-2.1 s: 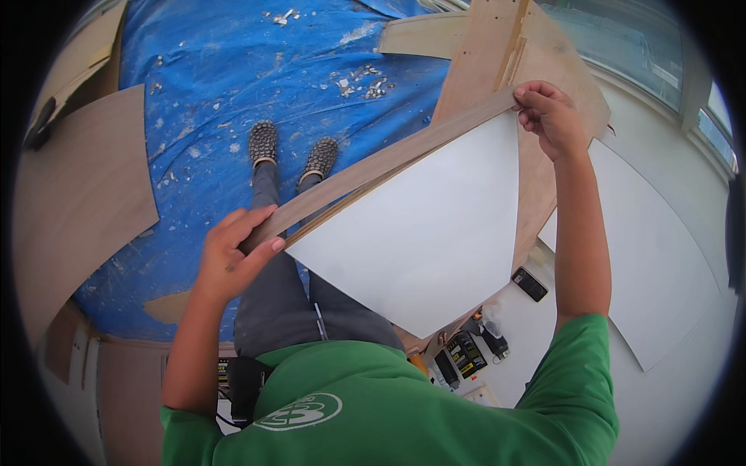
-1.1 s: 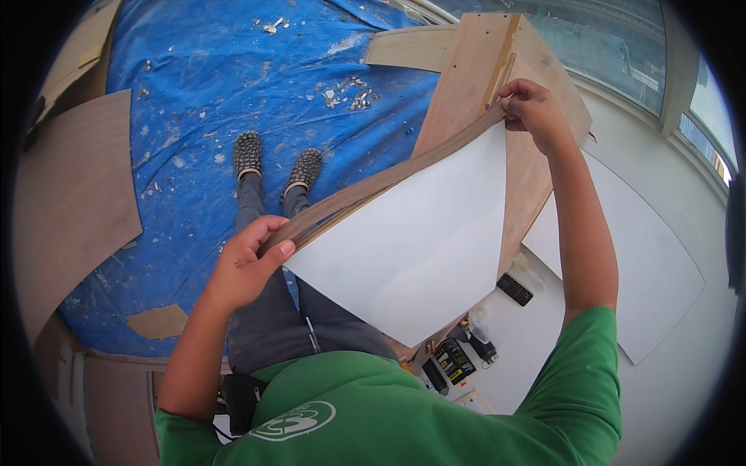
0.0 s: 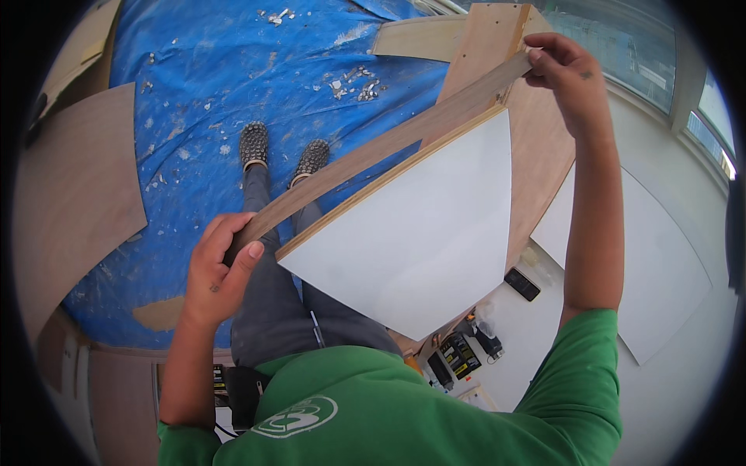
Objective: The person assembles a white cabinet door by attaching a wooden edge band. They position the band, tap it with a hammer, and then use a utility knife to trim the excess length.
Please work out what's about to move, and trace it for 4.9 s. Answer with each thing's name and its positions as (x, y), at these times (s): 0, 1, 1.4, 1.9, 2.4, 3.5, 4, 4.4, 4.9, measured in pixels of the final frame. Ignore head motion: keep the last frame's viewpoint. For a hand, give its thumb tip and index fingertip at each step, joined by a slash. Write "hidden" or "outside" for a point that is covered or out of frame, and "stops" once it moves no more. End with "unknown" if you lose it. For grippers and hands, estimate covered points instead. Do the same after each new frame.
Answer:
wood-grain edge band strip: (382, 147) (376, 165) (376, 160) (377, 161) (377, 162) (369, 186) (372, 188) stops
left hand: (258, 244)/(250, 218) (271, 240)/(266, 218) (274, 235)/(268, 212) (276, 237)/(269, 214) (275, 239)/(268, 215) (275, 257)/(276, 238) (274, 247)/(280, 251) stops
right hand: (533, 50)/(525, 41) (507, 103)/(508, 103) (507, 99)/(509, 100) (506, 99)/(508, 100) (506, 99)/(508, 100) (510, 94)/(513, 96) stops

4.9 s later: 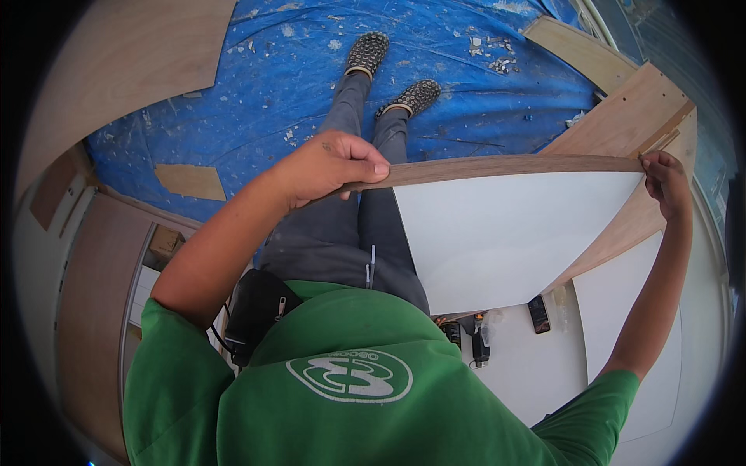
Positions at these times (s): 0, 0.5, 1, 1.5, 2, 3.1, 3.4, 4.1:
wood-grain edge band strip: (507, 164) (508, 164) (522, 163) (518, 163) (509, 164) (502, 165) (502, 165) (525, 163)
left hand: (387, 170)/(386, 176) (379, 170)/(379, 176) (373, 170)/(371, 175) (374, 169)/(372, 175) (379, 169)/(378, 177) (383, 171)/(383, 176) (383, 172)/(383, 177) (372, 172)/(371, 176)
right hand: (646, 159)/(645, 162) (644, 159)/(645, 162) (642, 161)/(641, 164) (633, 169)/(631, 162) (566, 179)/(559, 153) (563, 175)/(560, 161) (565, 177)/(561, 160) (579, 183)/(577, 165)

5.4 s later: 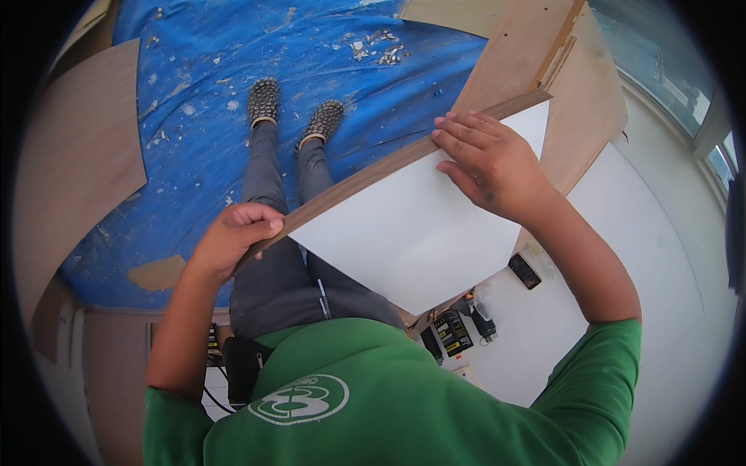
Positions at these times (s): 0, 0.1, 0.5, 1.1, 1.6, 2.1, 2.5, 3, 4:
wood-grain edge band strip: (402, 157) (398, 160) (377, 174) (457, 122) (476, 107) (514, 94) (354, 285) (410, 167) (454, 118)
white cabinet door panel: (417, 221) (417, 221) (417, 221) (443, 205) (444, 207) (460, 211) (456, 211) stops
left hand: (278, 222)/(282, 226) (279, 222)/(283, 226) (281, 226)/(285, 223) (408, 197)/(418, 131) (429, 179)/(445, 110) (483, 152)/(493, 89) (511, 132)/(518, 77) (520, 129)/(521, 75) (434, 161)/(411, 116)
right hand: (449, 160)/(440, 133) (425, 172)/(418, 144) (402, 190)/(394, 150) (510, 155)/(536, 134) (505, 150)/(532, 130) unknown

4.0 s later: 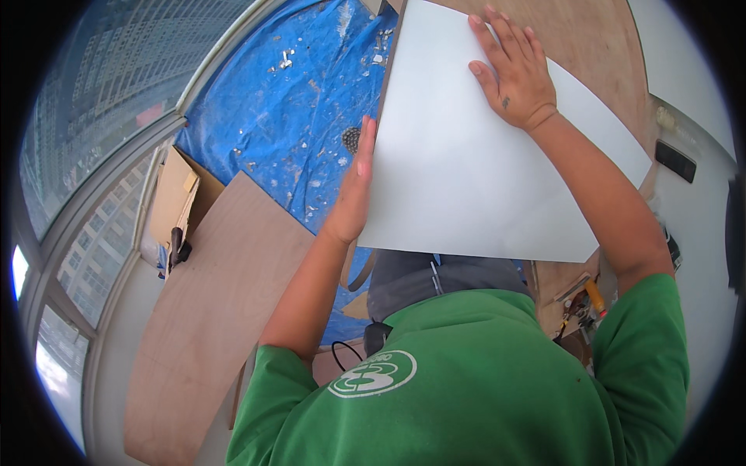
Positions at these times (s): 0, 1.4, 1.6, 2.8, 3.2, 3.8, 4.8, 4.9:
wood-grain edge band strip: (382, 99) (368, 171) (367, 172) (343, 178) (344, 175) (345, 179) (353, 252) (352, 251)
white cabinet door panel: (484, 151) (471, 164) (473, 163) (473, 170) (470, 160) (472, 159) stops
left hand: (366, 157)/(370, 121) (351, 227)/(356, 236) (351, 227)/(355, 235) (354, 227)/(356, 219) (354, 225)/(359, 219) (354, 225)/(359, 226) (379, 172)/(357, 137) (381, 164)/(359, 127)
right hand: (476, 63)/(481, 18) (483, 55)/(487, 14) (481, 52)/(486, 11) (469, 43)/(475, 4) unknown

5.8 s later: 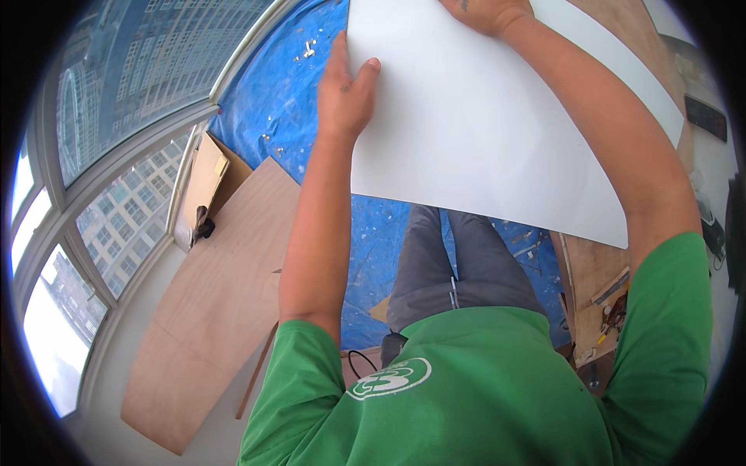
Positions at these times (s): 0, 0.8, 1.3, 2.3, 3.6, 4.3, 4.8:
wood-grain edge band strip: (349, 23) (332, 159) stops
white cabinet door panel: (484, 111) (532, 111) (579, 124) stops
left hand: (375, 63)/(344, 38) (423, 239)/(423, 244) (396, 276)/(391, 282) (548, 339)/(537, 324) (625, 313)/(616, 304) (585, 343)/(579, 333) (530, 340)/(523, 329)
right hand: outside outside (505, 285)/(506, 285) (544, 282)/(540, 281) (529, 315)/(517, 318) (619, 292)/(618, 289) (620, 298)/(619, 294)

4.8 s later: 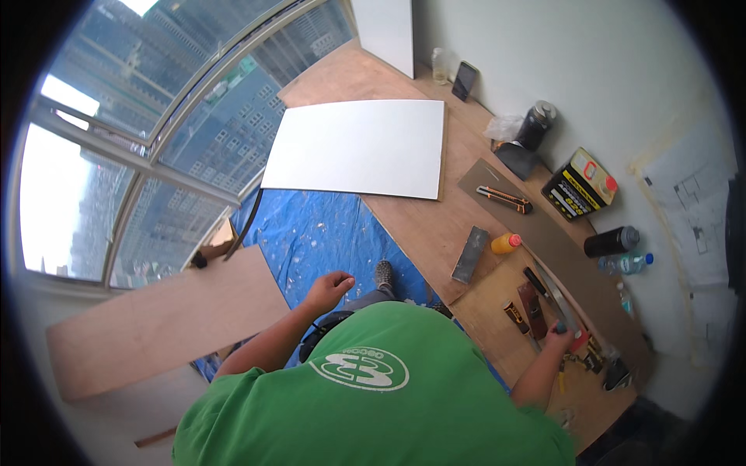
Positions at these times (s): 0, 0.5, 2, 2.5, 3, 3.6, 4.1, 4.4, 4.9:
white cabinet door panel: (359, 147) (359, 147) (344, 154) (344, 151) (344, 148) (350, 147) (352, 142) (354, 137) (355, 137)
claw hammer with black grip: (552, 299) (551, 317) (281, 115) (294, 106) (302, 107) (286, 136) (286, 141) (282, 156) (272, 182)
left hand: (351, 281)/(350, 280) (319, 256)/(321, 255) (290, 185)/(301, 197) (292, 176)/(298, 183) (290, 176)/(294, 179) (290, 173)/(296, 176) stops
right hand: (569, 324)/(566, 322) (584, 337)/(580, 337) (293, 114)/(301, 119) (287, 103)/(297, 97) (295, 104)/(304, 97) (281, 134)/(289, 126) (279, 139)/(287, 130) (277, 152)/(285, 144) (269, 175)/(275, 166)

